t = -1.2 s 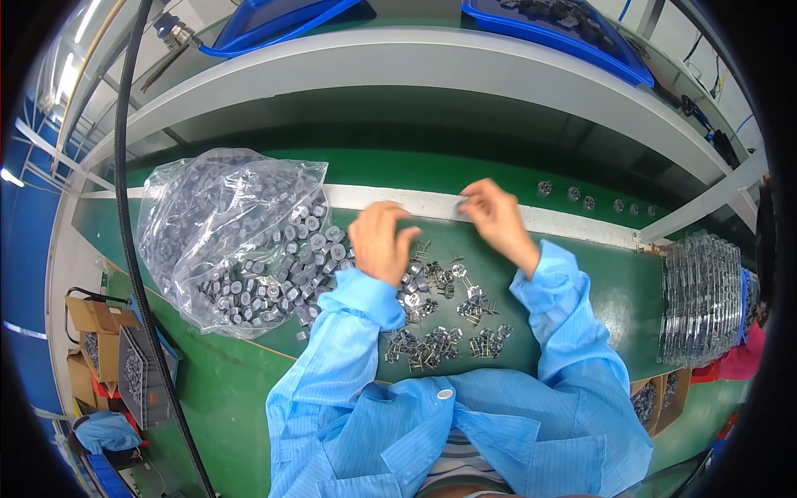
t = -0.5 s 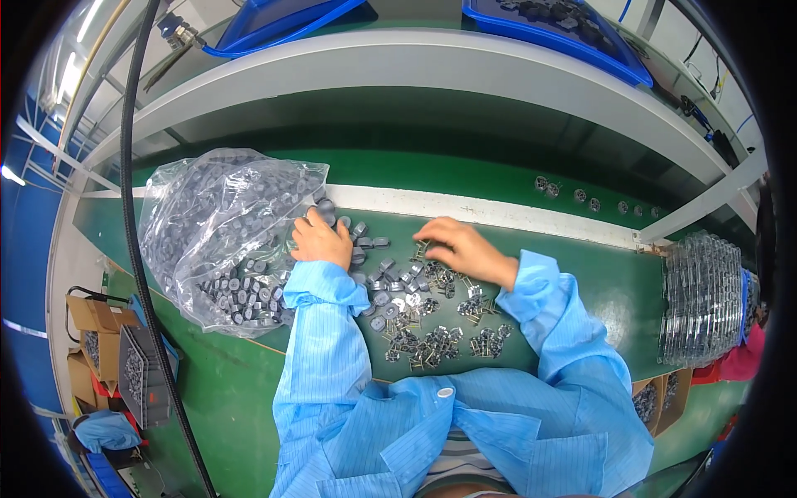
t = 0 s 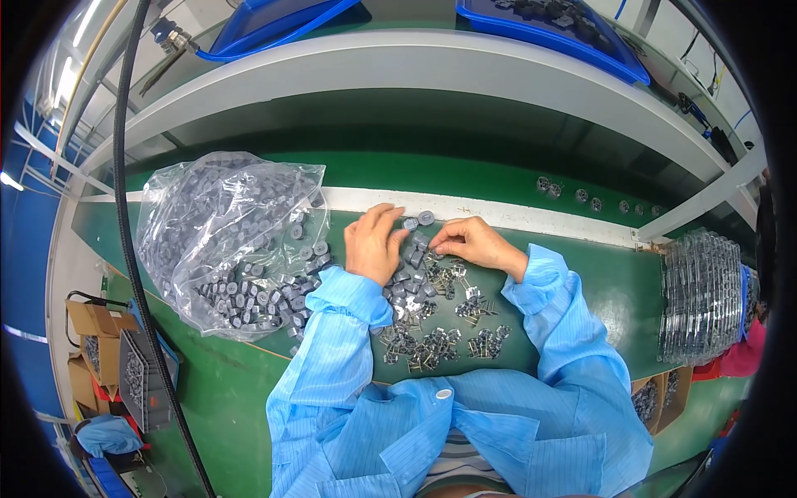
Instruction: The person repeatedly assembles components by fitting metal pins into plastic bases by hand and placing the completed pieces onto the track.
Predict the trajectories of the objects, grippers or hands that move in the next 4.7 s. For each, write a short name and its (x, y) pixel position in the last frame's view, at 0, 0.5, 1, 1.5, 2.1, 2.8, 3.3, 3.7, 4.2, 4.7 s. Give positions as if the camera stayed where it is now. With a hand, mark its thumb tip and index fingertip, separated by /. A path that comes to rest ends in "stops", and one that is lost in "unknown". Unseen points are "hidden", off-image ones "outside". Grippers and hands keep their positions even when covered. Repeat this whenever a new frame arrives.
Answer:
round grey plastic base: hidden (390, 231) (400, 229) (404, 233) (410, 237) (423, 238) (493, 186) (527, 185) stops
metal pin insert: (433, 253) (443, 235) (438, 235) (436, 241) (433, 244) hidden hidden hidden hidden hidden
round grey plastic base: hidden hidden hidden hidden hidden hidden (393, 229) (398, 222) (393, 224) (426, 243)
metal pin insert: (458, 268) (458, 268) (458, 268) (458, 268) (458, 268) (458, 268) (458, 268) (458, 268) (449, 243) (434, 246)
left hand: (401, 233)/(400, 213) (392, 241)/(389, 225) (411, 235)/(407, 205) (422, 237)/(425, 207) (430, 250)/(428, 222) (432, 249)/(432, 226) (385, 215)/(407, 214) (407, 228)/(400, 204) (409, 228)/(397, 207) (422, 247)/(435, 228)
right hand: (439, 248)/(438, 243) (447, 240)/(454, 234) (439, 229)/(437, 228) (441, 230)/(440, 226) (439, 234)/(439, 230) (440, 232)/(441, 228) (498, 184)/(499, 181) (463, 253)/(463, 245) (454, 249)/(463, 241) (436, 241)/(443, 234)

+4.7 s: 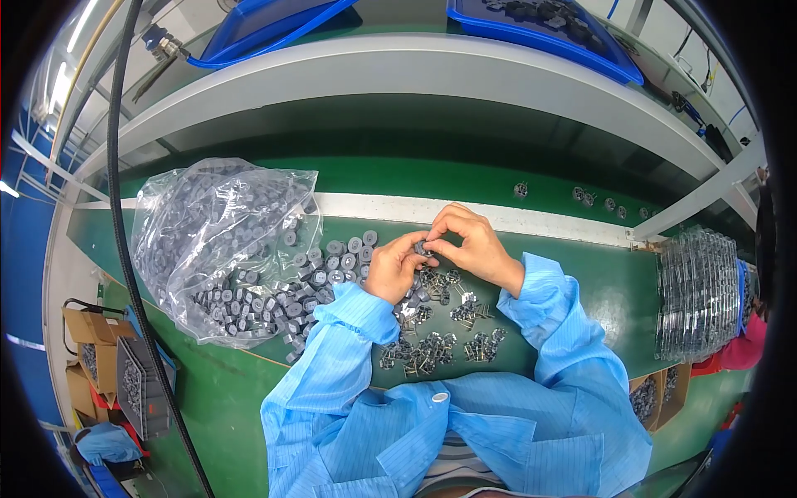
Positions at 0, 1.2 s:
round grey plastic base: (421, 248) (509, 190)
left hand: (417, 251)/(429, 232) (377, 243)/(373, 222)

